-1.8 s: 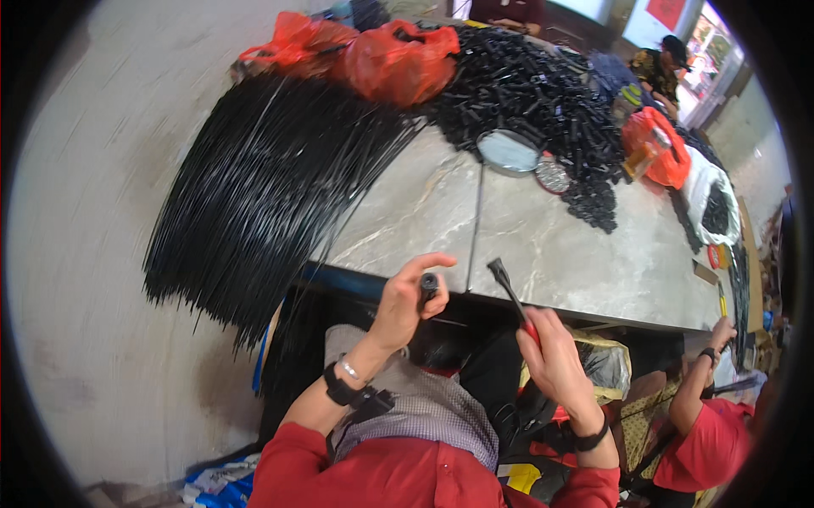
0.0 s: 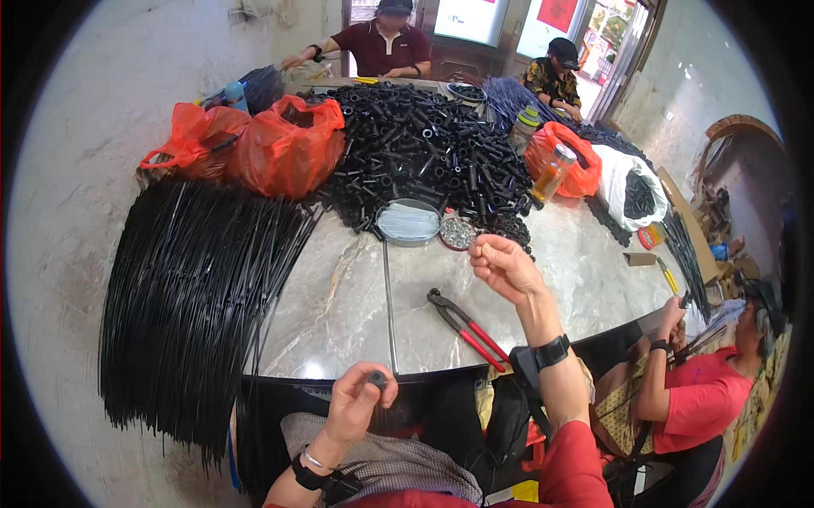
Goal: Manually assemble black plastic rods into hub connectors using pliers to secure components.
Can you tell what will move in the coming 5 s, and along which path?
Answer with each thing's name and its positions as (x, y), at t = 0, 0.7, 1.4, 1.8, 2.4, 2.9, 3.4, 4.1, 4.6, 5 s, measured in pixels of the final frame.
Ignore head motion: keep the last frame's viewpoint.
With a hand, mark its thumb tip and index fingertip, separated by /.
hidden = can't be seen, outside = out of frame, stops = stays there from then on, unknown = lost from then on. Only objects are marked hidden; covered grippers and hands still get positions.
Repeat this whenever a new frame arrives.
black hub with attached rods: (376, 381) (365, 413) (394, 410) (397, 408) (410, 406) (410, 406) (413, 406) (421, 407) stops
left hand: (372, 390)/(389, 378) (359, 426)/(380, 405) (391, 421)/(407, 399) (396, 421)/(411, 398) (412, 417)/(425, 396) (412, 416)/(423, 394) (415, 416)/(426, 394) (419, 421)/(434, 393) stops
right hand: (485, 245)/(476, 240) (453, 367)/(444, 360) (416, 414)/(417, 390) (428, 408)/(424, 402) (428, 409)/(422, 404) (428, 406)/(419, 401) (430, 409)/(423, 402) (437, 408)/(430, 401) stops

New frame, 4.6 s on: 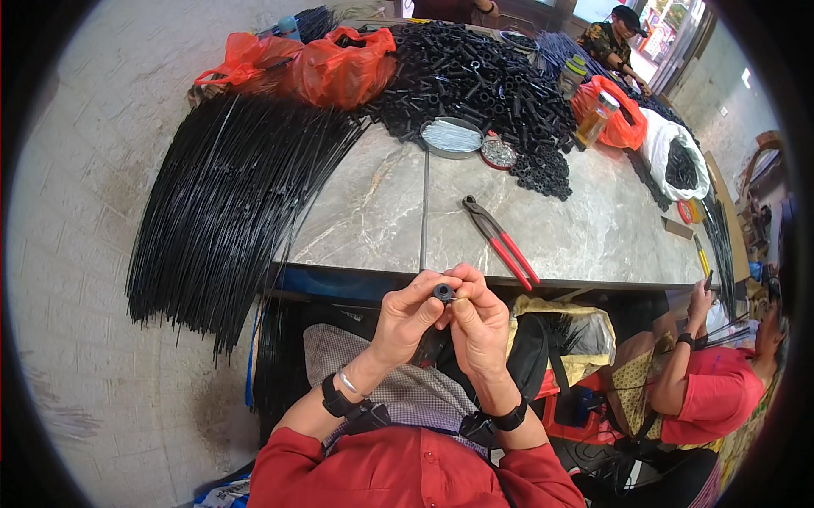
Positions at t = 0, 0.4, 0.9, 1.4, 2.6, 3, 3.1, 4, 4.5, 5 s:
black hub with attached rods: (443, 295) (443, 296) (450, 295) (451, 294) (451, 290) (449, 290) (451, 290) (406, 283) (419, 268) (409, 260)
left hand: (439, 307)/(459, 285) (441, 308)/(460, 286) (448, 303)/(464, 286) (454, 303)/(464, 282) (454, 300)/(465, 279) (452, 301)/(463, 280) (452, 300)/(464, 280) (409, 282)/(421, 274) (410, 262)/(430, 261) (394, 256)/(419, 252)
right hand: (460, 300)/(454, 292) (458, 302)/(452, 294) (462, 301)/(457, 297) (466, 299)/(467, 296) (467, 297)/(458, 289) (466, 298)/(457, 289) (466, 297)/(459, 289) (428, 297)/(433, 273) (426, 292)/(429, 269) (426, 285)/(428, 257)

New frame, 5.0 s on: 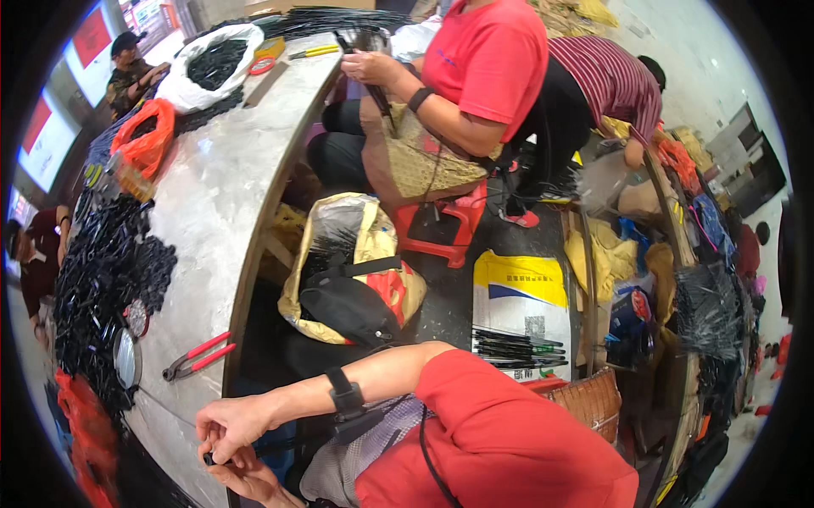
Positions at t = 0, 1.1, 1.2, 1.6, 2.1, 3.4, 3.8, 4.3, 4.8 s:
red-handled pliers: (198, 357) (269, 468) (272, 475) (272, 481) (272, 492) (281, 506) (223, 458) (195, 375) outside
black hub with attached rods: (210, 457) (234, 488) (233, 486) (240, 486) (248, 490) (259, 488) (224, 503) outside (283, 462)
left hand: (208, 466)/(210, 436) (218, 492)/(222, 467) (216, 490)/(222, 463) (216, 491)/(232, 460) (221, 490)/(240, 465) (234, 492)/(256, 472) outside/(202, 480) (260, 506)/outside outside
right hand: (223, 459)/(207, 442) (279, 457)/(270, 453) (287, 465)/(280, 463) (286, 465)/(287, 466) (289, 471)/(300, 471) (311, 476)/(319, 472) (252, 428)/(246, 419) (241, 342)/(213, 338) (286, 476)/(278, 470)

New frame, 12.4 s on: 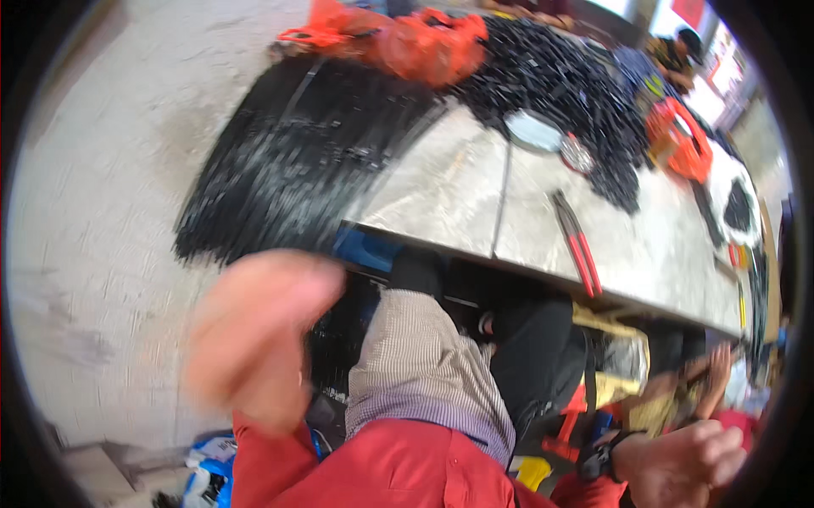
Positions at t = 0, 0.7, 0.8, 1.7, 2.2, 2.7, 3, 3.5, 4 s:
small bunch of thin black rods: hidden (408, 151) (404, 156) (396, 203) (396, 218) (406, 225) (416, 228) (423, 221) (435, 218)
left hand: (305, 363)/(289, 350) (374, 254)/(365, 214) (380, 262)/(376, 222) (350, 298)/(338, 273) (359, 310)/(361, 309) (370, 311)/(374, 314) (371, 312)/(374, 316) (377, 297)/(370, 298) (339, 232)/(331, 222)

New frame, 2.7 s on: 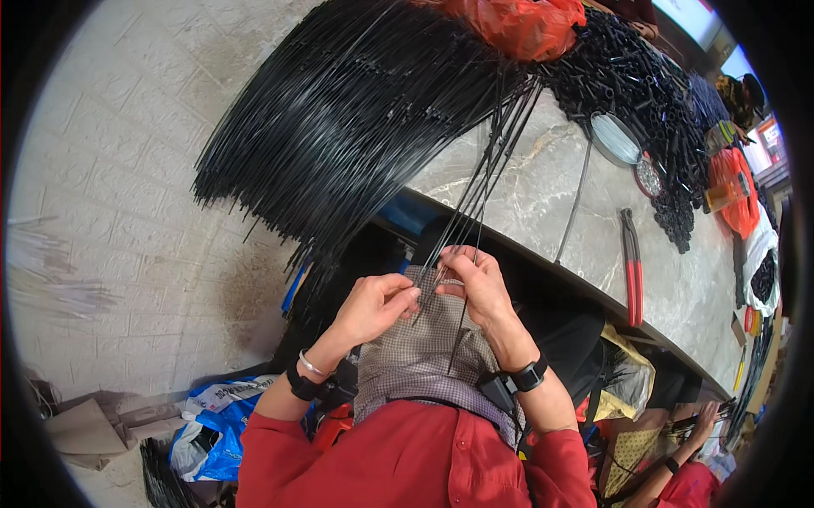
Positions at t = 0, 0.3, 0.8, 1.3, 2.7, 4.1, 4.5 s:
small bunch of thin black rods: (473, 206) (482, 211) (492, 206) (506, 205) (509, 206) (577, 203) (685, 181)
left hand: (415, 292)/(416, 293) (415, 293)/(416, 296) (429, 281)/(419, 280) (392, 196)/(386, 184) (388, 186)/(384, 185) (489, 114)/(485, 76) (483, 106)/(477, 74)
right hand: (449, 254)/(443, 258) (457, 255)/(449, 261) (466, 250)/(452, 252) (482, 255)/(470, 260) (485, 258)/(475, 257) (589, 240)/(569, 231) (709, 214)/(692, 196)

